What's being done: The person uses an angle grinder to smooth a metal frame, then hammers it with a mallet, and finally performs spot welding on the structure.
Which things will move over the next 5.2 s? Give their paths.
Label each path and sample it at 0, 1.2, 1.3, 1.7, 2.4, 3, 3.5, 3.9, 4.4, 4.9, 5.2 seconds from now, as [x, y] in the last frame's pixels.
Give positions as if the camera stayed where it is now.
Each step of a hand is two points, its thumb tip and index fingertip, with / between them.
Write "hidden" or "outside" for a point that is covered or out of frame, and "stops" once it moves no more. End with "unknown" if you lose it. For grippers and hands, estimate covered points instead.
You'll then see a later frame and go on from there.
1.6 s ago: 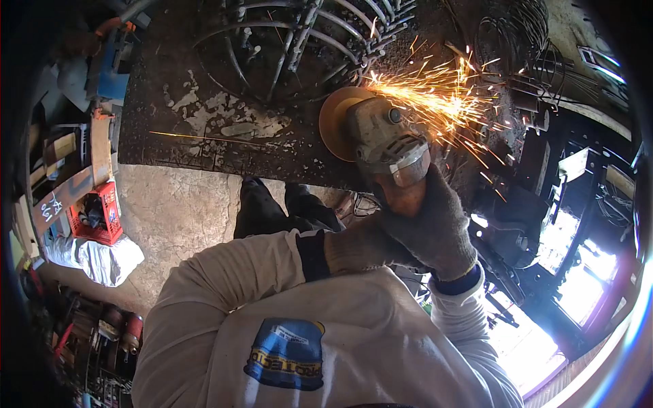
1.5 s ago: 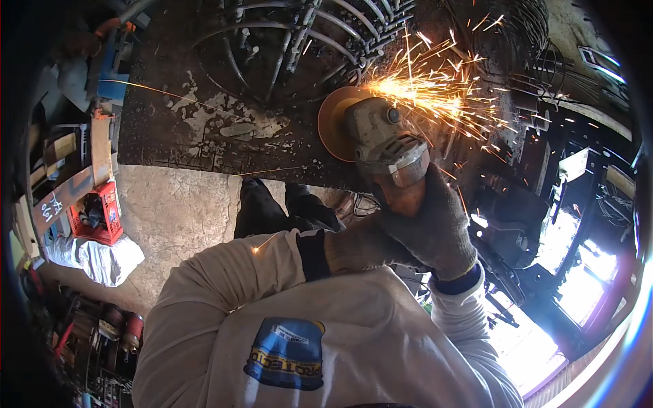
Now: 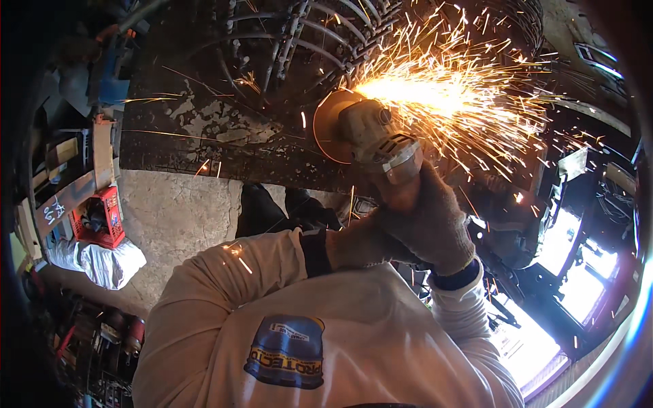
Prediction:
orange and black angle grinder: [390, 163] [388, 158] [391, 156] [402, 177] [488, 155] [424, 83] [436, 74] [429, 74] [447, 83] [457, 93] [466, 98]
metal-handled hammer: [145, 10] [145, 10] [145, 10] [145, 10] [145, 10] [145, 10] [145, 10] [145, 10] outside outside outside
left hand: [414, 242]/[431, 222] [414, 249]/[431, 222] [416, 247]/[433, 222] [412, 243]/[428, 230] [449, 248]/[453, 189] [389, 155]/[378, 120] [408, 129]/[399, 99] [399, 163]/[394, 113] [130, 37]/[129, 10] [175, 7]/outside outside
right hand: [378, 210]/[399, 160] [377, 210]/[397, 159] [379, 207]/[400, 155] [385, 222]/[413, 170] [487, 190]/[467, 137] [419, 93]/[404, 94] [414, 80]/[410, 78] [422, 85]/[418, 77] [438, 91]/[448, 94] [436, 117]/[480, 107] [436, 142]/[477, 128]

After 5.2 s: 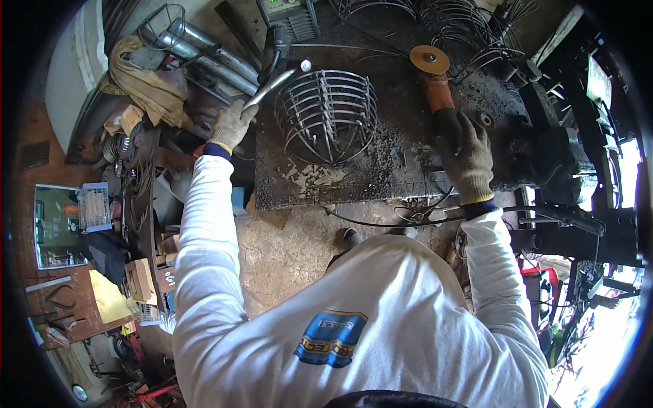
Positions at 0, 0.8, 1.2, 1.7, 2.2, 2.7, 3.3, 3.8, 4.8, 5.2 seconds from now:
metal-handled hammer: [269, 88] [434, 161] [419, 167] [428, 162] [436, 158] [431, 160] [413, 168] [419, 171] [410, 182] [411, 187]
left hand: [255, 107]/[242, 108] [321, 170]/[311, 155] [288, 157]/[281, 149] [286, 158]/[277, 152] [286, 159]/[276, 153] [287, 159]/[275, 153] [289, 159]/[277, 151] [288, 160]/[276, 152] [288, 160]/[281, 148] [283, 162]/[276, 152]
right hand: [441, 139]/[461, 113] [434, 145]/[426, 145] [411, 154]/[407, 153] [417, 156]/[412, 154] [426, 145]/[420, 146] [422, 155]/[416, 153] [409, 157]/[406, 159] [409, 159]/[407, 159] [405, 176]/[402, 167] [412, 185]/[406, 174]

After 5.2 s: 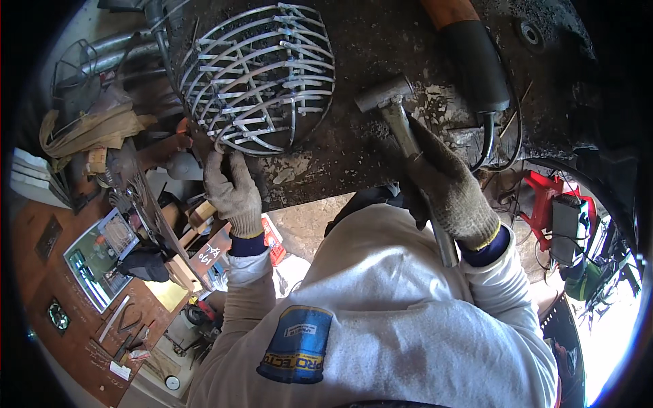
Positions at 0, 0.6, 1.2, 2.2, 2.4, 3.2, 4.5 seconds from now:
metal-handled hammer: [413, 158] [439, 116] [439, 116] [433, 144] [434, 142] [408, 153] [239, 202]
left hand: [235, 155]/[222, 145] [234, 156]/[223, 148] [236, 154]/[223, 147] [234, 154]/[222, 145] [234, 154]/[222, 143] [238, 152]/[226, 140] [264, 202]/[258, 208]
right hand: [413, 164]/[405, 129] [430, 117]/[423, 88] [426, 111]/[427, 81] [430, 148]/[428, 111] [431, 142]/[433, 107] [399, 148]/[405, 111] [443, 38]/[469, 10]

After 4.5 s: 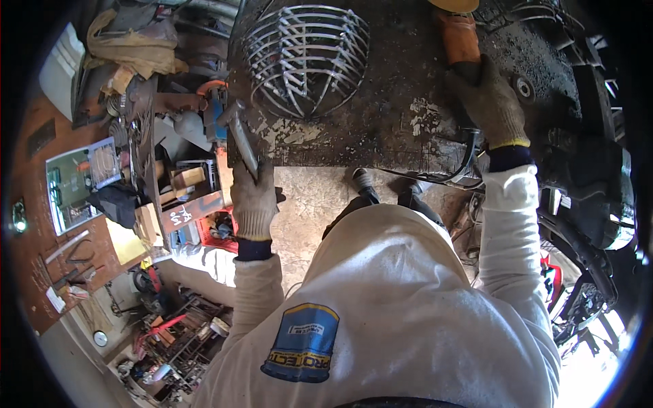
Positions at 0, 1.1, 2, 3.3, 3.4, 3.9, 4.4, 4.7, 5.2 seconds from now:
orange and black angle grinder: [463, 56] [480, 138] [470, 139] [430, 157] [424, 154] [431, 148] [429, 146] [435, 146] [438, 144]
left hand: [266, 161]/[257, 167] [393, 261]/[441, 173] [440, 257]/[458, 198] [435, 249]/[456, 236] [429, 235]/[451, 224] [445, 257]/[461, 239] [451, 253]/[467, 226] [461, 247]/[474, 231] [450, 225]/[473, 207]
right hand: [451, 73]/[479, 60] [514, 167]/[462, 98] [454, 163]/[454, 129] [403, 200]/[429, 159] [397, 197]/[426, 156] [399, 187]/[426, 143] [400, 187]/[420, 139] [404, 187]/[427, 142] unknown

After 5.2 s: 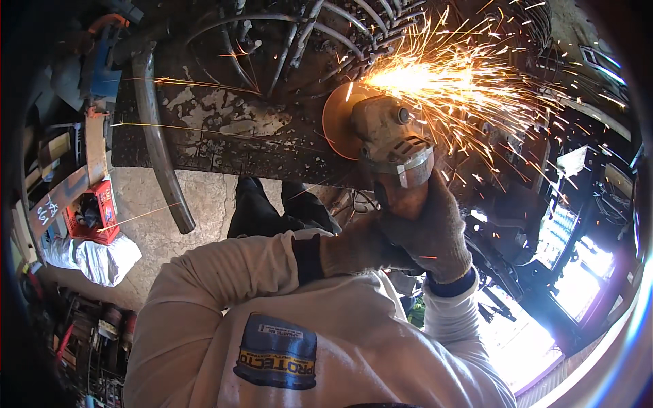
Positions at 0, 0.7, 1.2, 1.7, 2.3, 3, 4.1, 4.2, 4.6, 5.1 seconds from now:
orange and black angle grinder: [398, 161] [396, 158] [398, 157] [396, 155] [398, 155] [457, 189] [441, 81] [436, 78] [447, 83] [450, 103]
metal-handled hammer: [153, 133] [153, 133] [153, 133] [153, 133] [153, 133] [153, 133] [153, 133] [149, 120] [139, 115] [419, 182]
left hand: [413, 253]/[427, 232] [414, 224]/[429, 214] [410, 238]/[431, 220] [419, 251]/[431, 229] [412, 243]/[429, 233] [426, 249]/[414, 209] [223, 154]/[171, 114] [189, 158]/[140, 133] [164, 175]/[156, 160] [319, 240]/[322, 206]

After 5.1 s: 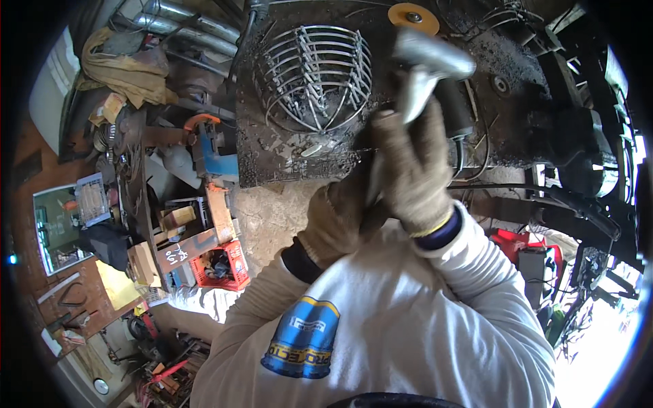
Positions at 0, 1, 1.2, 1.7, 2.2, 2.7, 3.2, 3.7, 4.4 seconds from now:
metal-handled hammer: [398, 128] [397, 160] [398, 163] [406, 164] [402, 162] [402, 164] [409, 163] [401, 182] [301, 126]
left hand: [374, 200]/[363, 172] [273, 125]/[269, 124] [275, 127]/[269, 127] [275, 128]/[269, 128] [276, 128]/[269, 128] [274, 127]/[268, 127] [275, 127]/[269, 127] [274, 126]/[270, 123] [294, 181]/[300, 153]
right hand: [383, 133]/[396, 89] [398, 135]/[402, 131] [404, 134]/[398, 137] [418, 134]/[410, 140] [413, 128]/[405, 136] [413, 134]/[405, 141] [416, 134]/[410, 137] [413, 152]/[406, 158] [291, 124]/[320, 95]

